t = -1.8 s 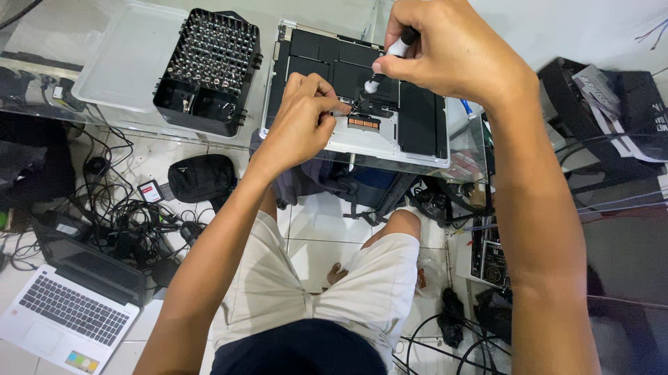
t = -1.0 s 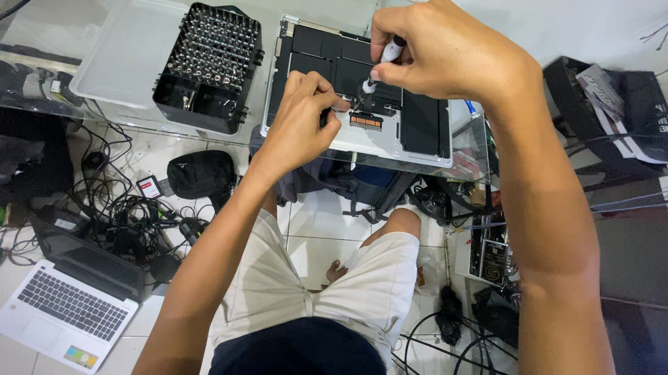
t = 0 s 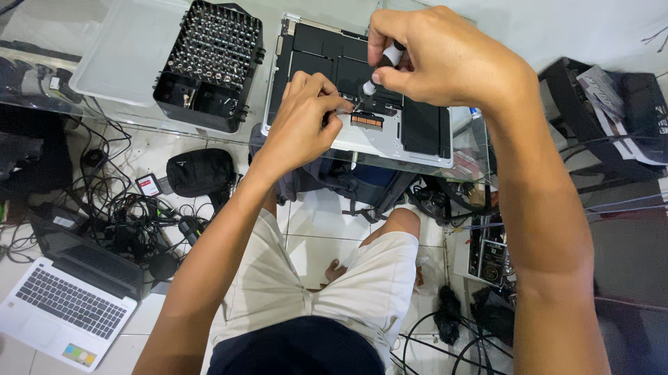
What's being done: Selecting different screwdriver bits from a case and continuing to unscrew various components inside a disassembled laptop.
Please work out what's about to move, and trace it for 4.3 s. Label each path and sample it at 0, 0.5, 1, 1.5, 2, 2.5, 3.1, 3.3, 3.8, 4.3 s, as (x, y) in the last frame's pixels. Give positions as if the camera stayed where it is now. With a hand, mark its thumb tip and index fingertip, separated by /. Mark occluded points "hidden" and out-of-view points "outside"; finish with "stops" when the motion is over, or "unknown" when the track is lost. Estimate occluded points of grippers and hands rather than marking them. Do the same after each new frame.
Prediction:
black and white precision screwdriver: (375, 81) (380, 74) (375, 79) (377, 76) (380, 74) (386, 76) (412, 76) (415, 76) (437, 78) (448, 82)
left hand: (333, 116)/(351, 108) (333, 115)/(350, 105) (331, 113)/(348, 106) (332, 115)/(349, 107) (338, 116)/(351, 107) (352, 114)/(348, 111) (357, 117)/(355, 112) (352, 109)/(356, 112) (357, 111)/(353, 112) (339, 112)/(339, 109)
right hand: (382, 77)/(380, 64) (368, 56)/(394, 46) (359, 67)/(381, 46) (376, 76)/(381, 39) (401, 72)/(381, 42) (393, 59)/(395, 55) (429, 55)/(429, 55) (435, 53)/(436, 53) (470, 59)/(471, 61) (482, 69)/(483, 69)

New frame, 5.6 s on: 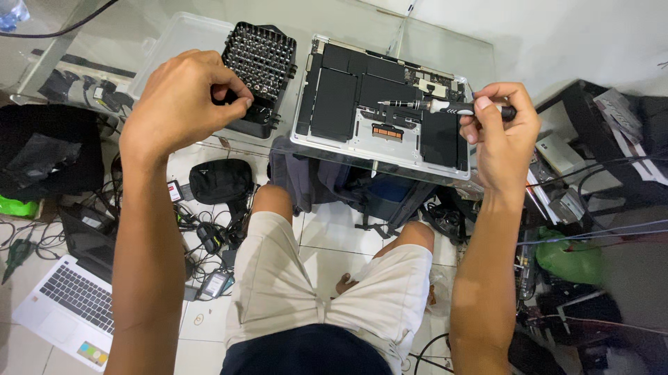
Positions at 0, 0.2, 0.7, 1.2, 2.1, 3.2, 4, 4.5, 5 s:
black and white precision screwdriver: (448, 107) (452, 107) (478, 114) (457, 110) (449, 105) (440, 95) (443, 96) (440, 99) (438, 99)
left hand: (241, 102)/(248, 102) (236, 86)/(242, 88) (339, 116)/(372, 97) (394, 125)/(423, 115) (390, 128)/(420, 117) (386, 122)/(417, 112) (386, 123)/(410, 121) (386, 123)/(405, 126) (382, 122)/(404, 126)
right hand: (480, 98)/(482, 99) (484, 99)/(485, 100) (506, 114)/(512, 107) (476, 107)/(480, 100) (469, 102)/(466, 92) (444, 87)/(451, 87) (450, 92)/(450, 87) (443, 88)/(449, 87) (444, 91)/(447, 88)

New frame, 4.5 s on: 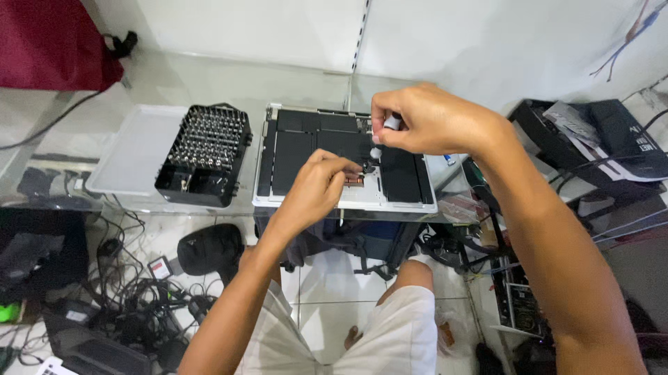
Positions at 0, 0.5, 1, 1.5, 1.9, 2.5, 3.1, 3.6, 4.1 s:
black and white precision screwdriver: (379, 147) (379, 146) (377, 146) (377, 144) (380, 142) (382, 142) (383, 143) (394, 135) (409, 110)
left hand: (339, 174)/(360, 174) (336, 174)/(358, 173) (336, 174)/(358, 174) (336, 173)/(358, 175) (335, 174)/(357, 174) (335, 174)/(357, 173) (336, 175)/(356, 173) (356, 176)/(355, 165) (294, 164)/(291, 161)
right hand: (379, 137)/(385, 134) (382, 138)/(384, 135) (363, 128)/(381, 127) (366, 138)/(383, 123) (388, 133)/(382, 121) (396, 141)/(381, 120) (371, 133)/(390, 125) (404, 118)/(406, 120) (435, 90)/(433, 98)

